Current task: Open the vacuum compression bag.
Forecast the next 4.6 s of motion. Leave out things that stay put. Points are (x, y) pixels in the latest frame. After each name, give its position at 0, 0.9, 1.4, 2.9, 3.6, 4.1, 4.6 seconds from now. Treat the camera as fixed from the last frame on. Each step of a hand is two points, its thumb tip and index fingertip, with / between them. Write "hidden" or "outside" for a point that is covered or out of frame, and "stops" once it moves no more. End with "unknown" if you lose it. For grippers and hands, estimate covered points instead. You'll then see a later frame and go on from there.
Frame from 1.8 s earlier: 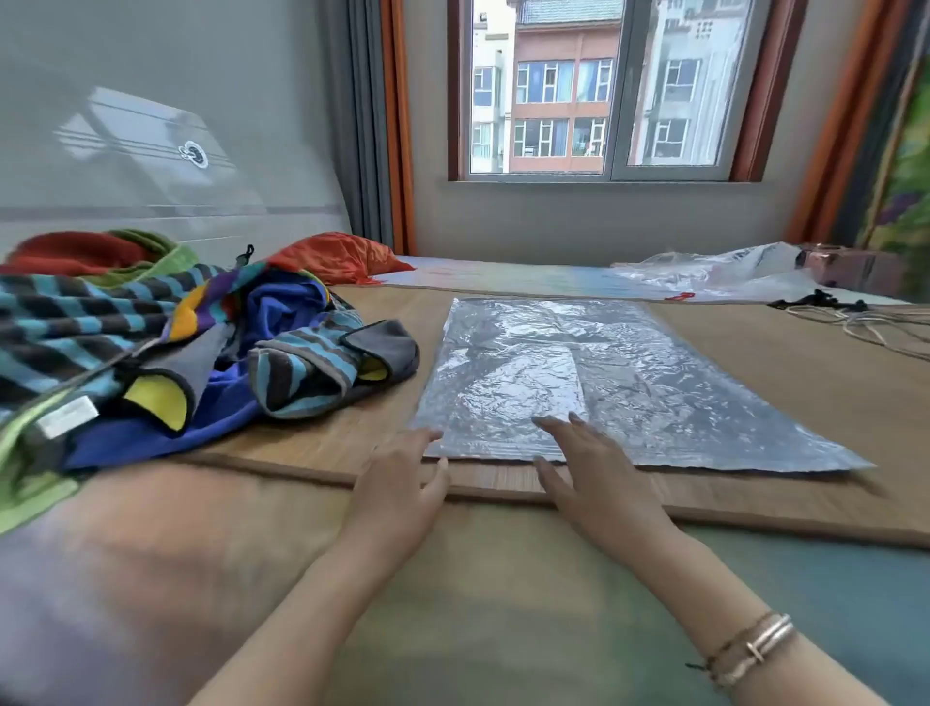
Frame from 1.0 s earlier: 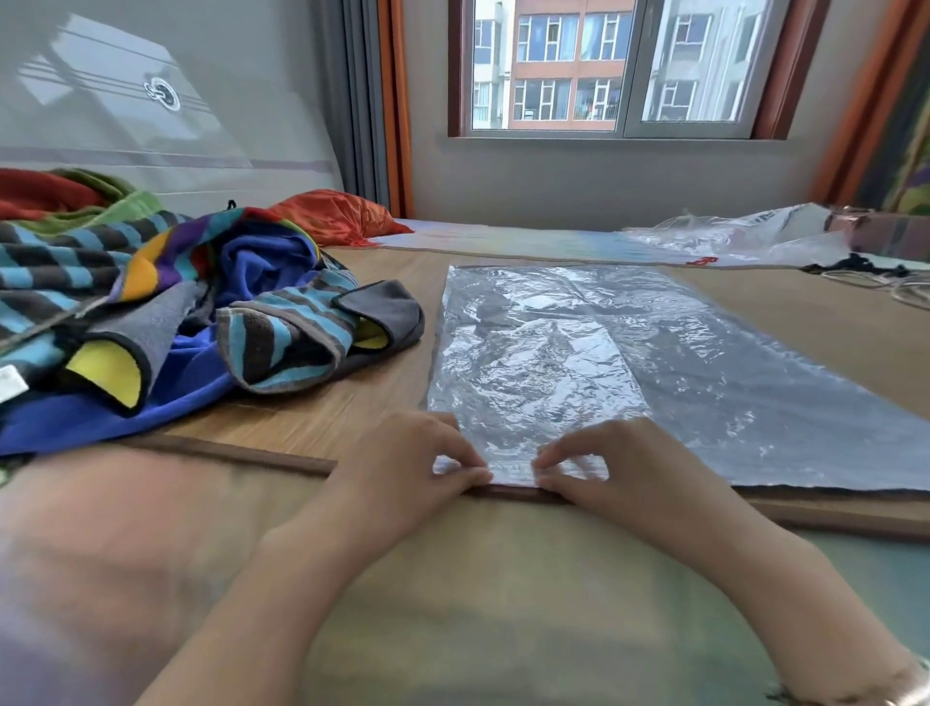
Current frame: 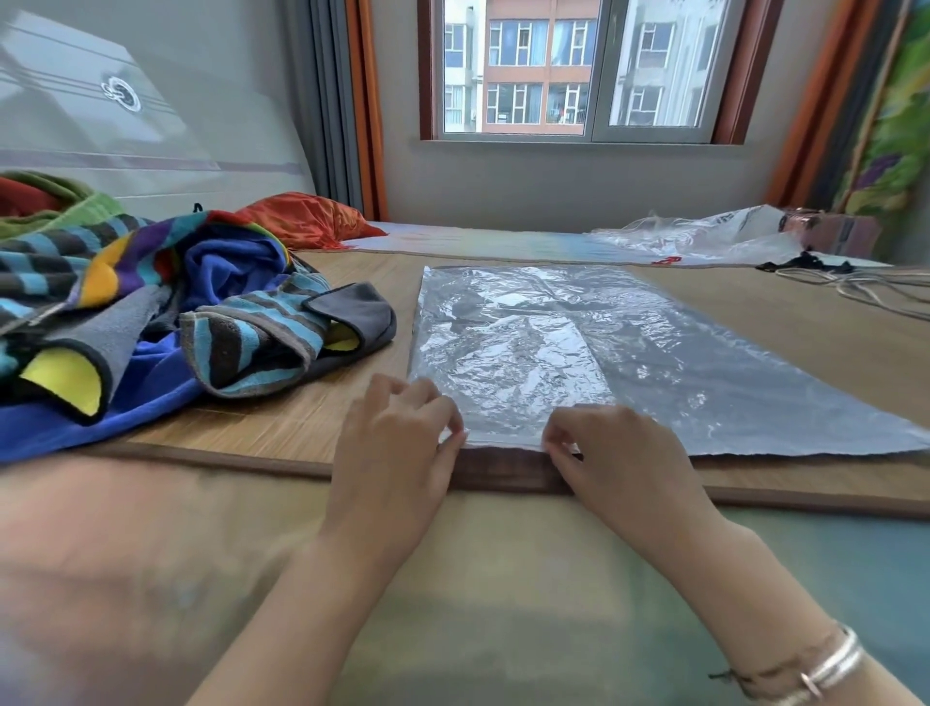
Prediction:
clear plastic vacuum compression bag: (589, 358) (593, 366) (595, 364) (574, 338) (628, 362) (618, 373) (530, 348)
left hand: (462, 436)/(455, 433) (502, 412)/(497, 427) (490, 422)/(479, 452) (452, 413)/(441, 455) (486, 403)/(478, 396) (519, 435)/(493, 326) (504, 436)/(495, 405)
right hand: (550, 422)/(552, 434) (508, 425)/(510, 432) (513, 407)/(507, 416) (534, 362)/(541, 375) (518, 333)/(533, 362) (517, 441)/(547, 424) (629, 330)/(643, 359)

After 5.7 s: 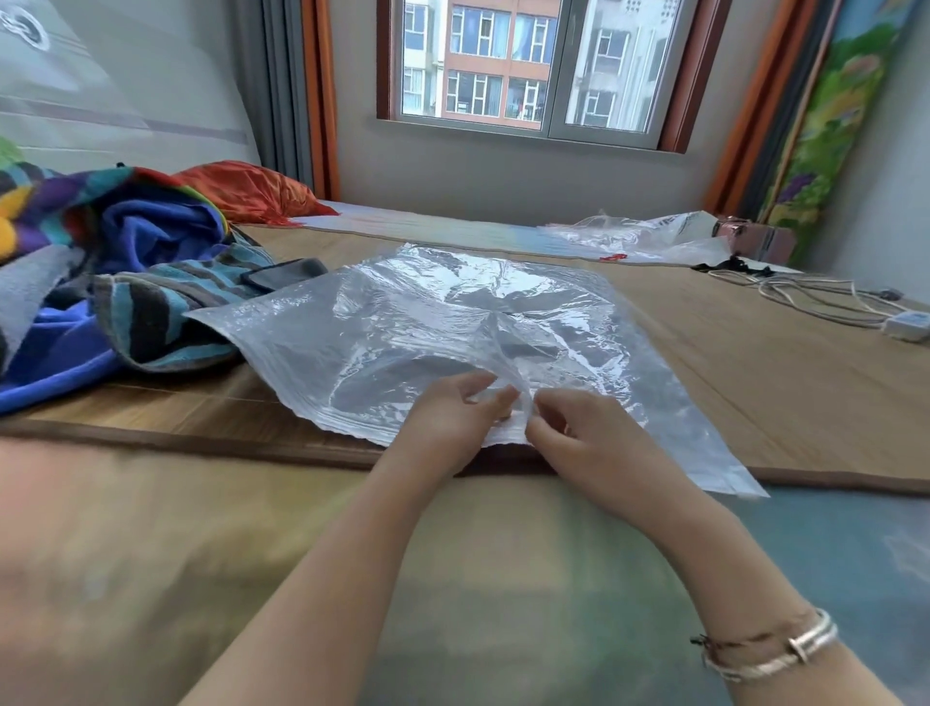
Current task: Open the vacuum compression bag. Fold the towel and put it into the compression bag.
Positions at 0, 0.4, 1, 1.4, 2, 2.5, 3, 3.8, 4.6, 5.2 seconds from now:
clear plastic vacuum compression bag: (487, 346) (462, 328) (460, 326) (459, 320) (480, 339) (555, 348) (621, 344) (611, 340) (632, 327) (632, 327)
brown and blue striped towel: (174, 311) (174, 311) (174, 311) (174, 311) (174, 311) (174, 311) (174, 311) (174, 311) (174, 300) (331, 359)
left hand: (522, 388)/(504, 375) (461, 393)/(456, 413) (532, 430)/(466, 376) (570, 407)/(504, 374) (335, 316)/(375, 260) (373, 301)/(422, 193) (469, 338)/(523, 215) (330, 407)/(390, 402) (150, 353)/(153, 307) (245, 367)/(219, 315)
right hand: (528, 416)/(557, 440) (635, 306)/(624, 331) (655, 193)/(647, 227) (624, 136)/(630, 171) (607, 266)/(631, 233) (433, 423)/(436, 392) (531, 402)/(531, 370) (504, 385)/(524, 415) (252, 319)/(252, 309) (373, 306)/(361, 316)

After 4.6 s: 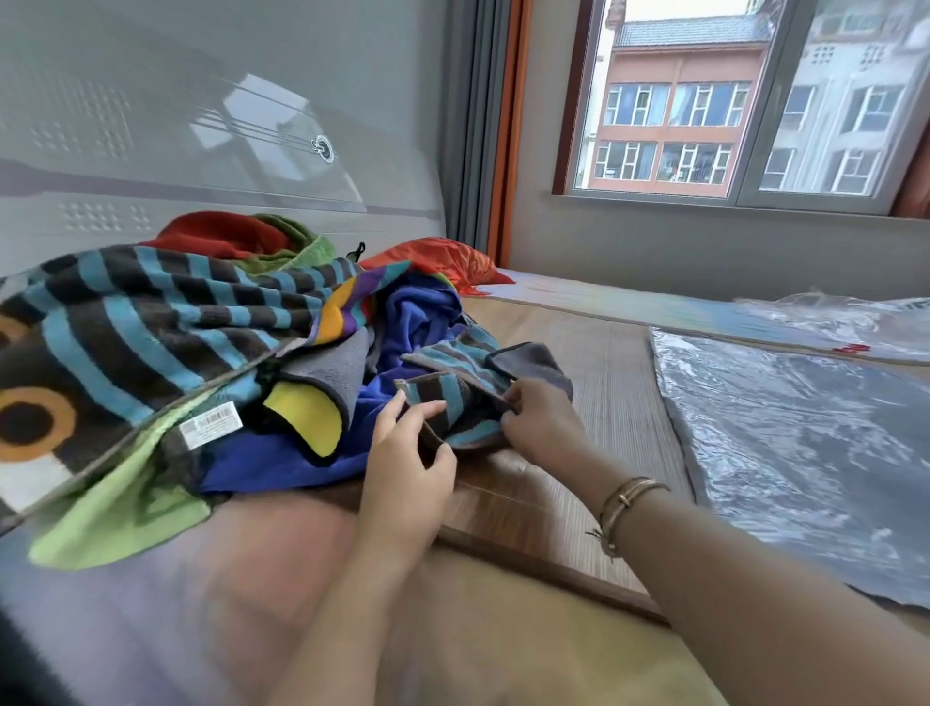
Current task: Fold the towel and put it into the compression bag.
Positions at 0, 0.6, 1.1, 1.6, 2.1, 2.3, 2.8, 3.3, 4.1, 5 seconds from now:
brown and blue striped towel: (458, 390) (666, 500) outside (821, 594) outside (904, 503) (867, 517) (734, 528) (735, 408) (641, 445)
left hand: (443, 442)/(448, 398) (556, 485)/(528, 424) (831, 557)/(844, 565) (633, 353)/(605, 379) (798, 372)/(797, 295) (681, 459)/(726, 434) (674, 511)/(655, 492) (636, 496)/(573, 467) (572, 232)/(570, 244) (430, 272)/(411, 284)
right hand: (506, 408)/(502, 397) (713, 445)/(690, 451) outside (898, 538)/(856, 538) outside outside (822, 443)/(872, 499) (644, 447)/(665, 450) (902, 193)/(861, 225) (856, 294)/(837, 312)

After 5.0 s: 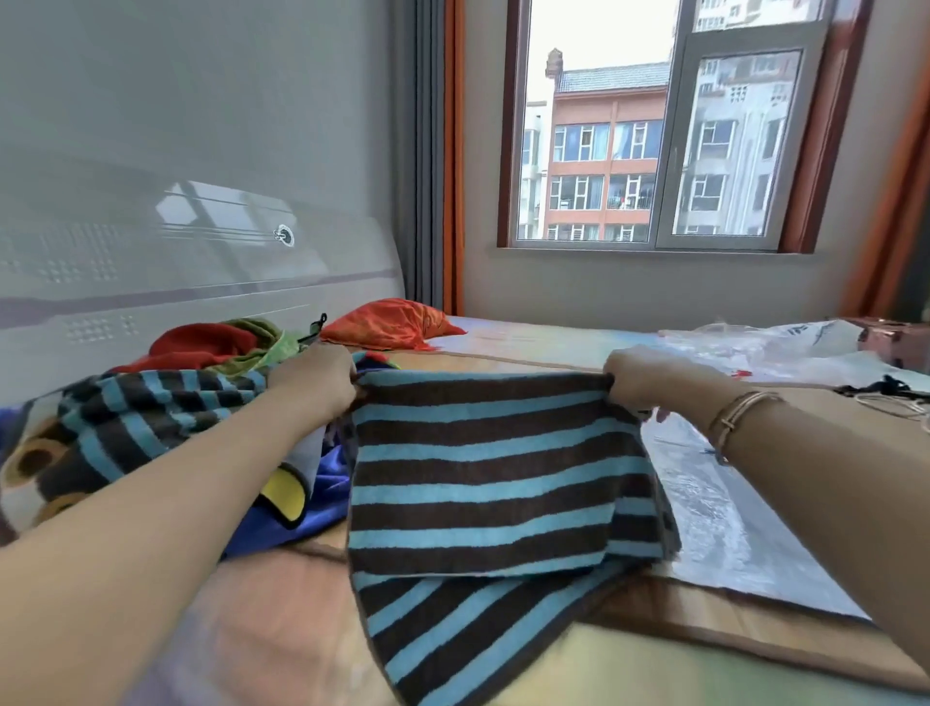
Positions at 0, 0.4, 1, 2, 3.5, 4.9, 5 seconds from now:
brown and blue striped towel: (494, 495) (474, 337) (492, 561) (485, 551) (513, 581) (466, 531) (462, 555)
left hand: (358, 388)/(345, 399) (367, 270)/(377, 254) (385, 484)/(362, 503) (412, 439)/(404, 438) (378, 502)/(404, 499) (386, 344)/(371, 360) (386, 382)/(373, 394)
right hand: (621, 386)/(615, 396) (624, 287)/(597, 253) (547, 469)/(532, 474) (449, 452)/(452, 433) (528, 470)/(514, 467) (583, 385)/(578, 351) (585, 411)/(574, 379)

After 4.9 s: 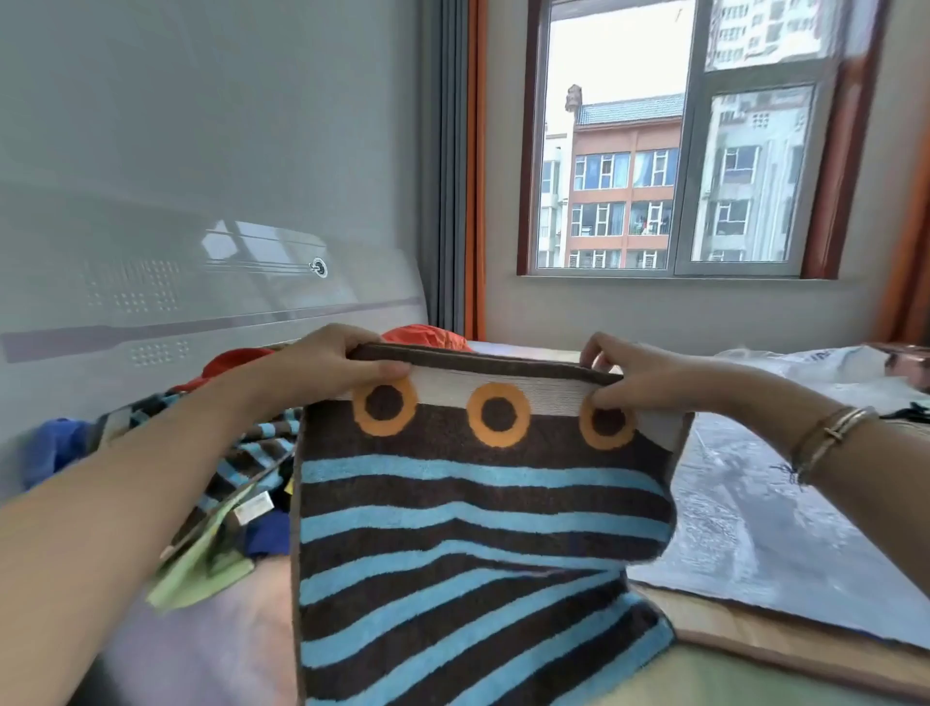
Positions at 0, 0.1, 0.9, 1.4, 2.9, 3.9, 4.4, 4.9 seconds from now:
brown and blue striped towel: (480, 524) (476, 546) (490, 527) (489, 550) (508, 550) (489, 575) (597, 551) (728, 635)
left hand: (415, 364)/(402, 377) (414, 396)/(403, 406) (411, 409)/(398, 412) (378, 411)/(384, 408) (497, 536)/(482, 510) (449, 515)/(428, 538) (560, 477)/(577, 487) (643, 528)/(656, 508)
right hand: (582, 400)/(579, 371) (586, 424)/(577, 396) (579, 397)/(578, 389) (587, 412)/(587, 418) (612, 533)/(627, 539) (446, 548)/(447, 509) (613, 489)/(581, 451) (747, 569)/(736, 530)

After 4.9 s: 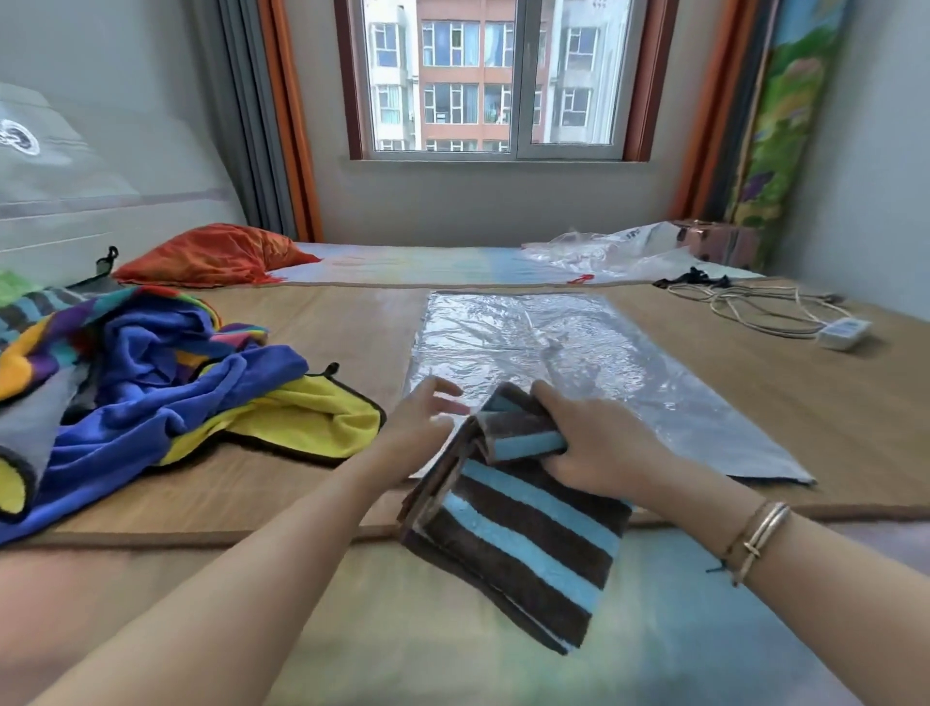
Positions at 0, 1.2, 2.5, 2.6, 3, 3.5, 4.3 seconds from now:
clear plastic vacuum compression bag: (574, 371) (578, 369) (532, 389) (512, 395) (502, 394) (518, 404) (490, 385)
brown and blue striped towel: (520, 517) (517, 513) (468, 413) (434, 415) (413, 427) (432, 388) (394, 367)
left hand: (448, 425)/(462, 402) (420, 424)/(464, 374) (369, 445)/(408, 338) (356, 448)/(397, 340) (329, 453)/(376, 356) (339, 431)/(376, 327) (293, 420)/(316, 320)
right hand: (539, 448)/(531, 411) (540, 422)/(524, 418) (453, 404)/(474, 412) (407, 421)/(397, 446) (426, 491)/(397, 421) (351, 394)/(382, 358) (402, 394)/(378, 365)

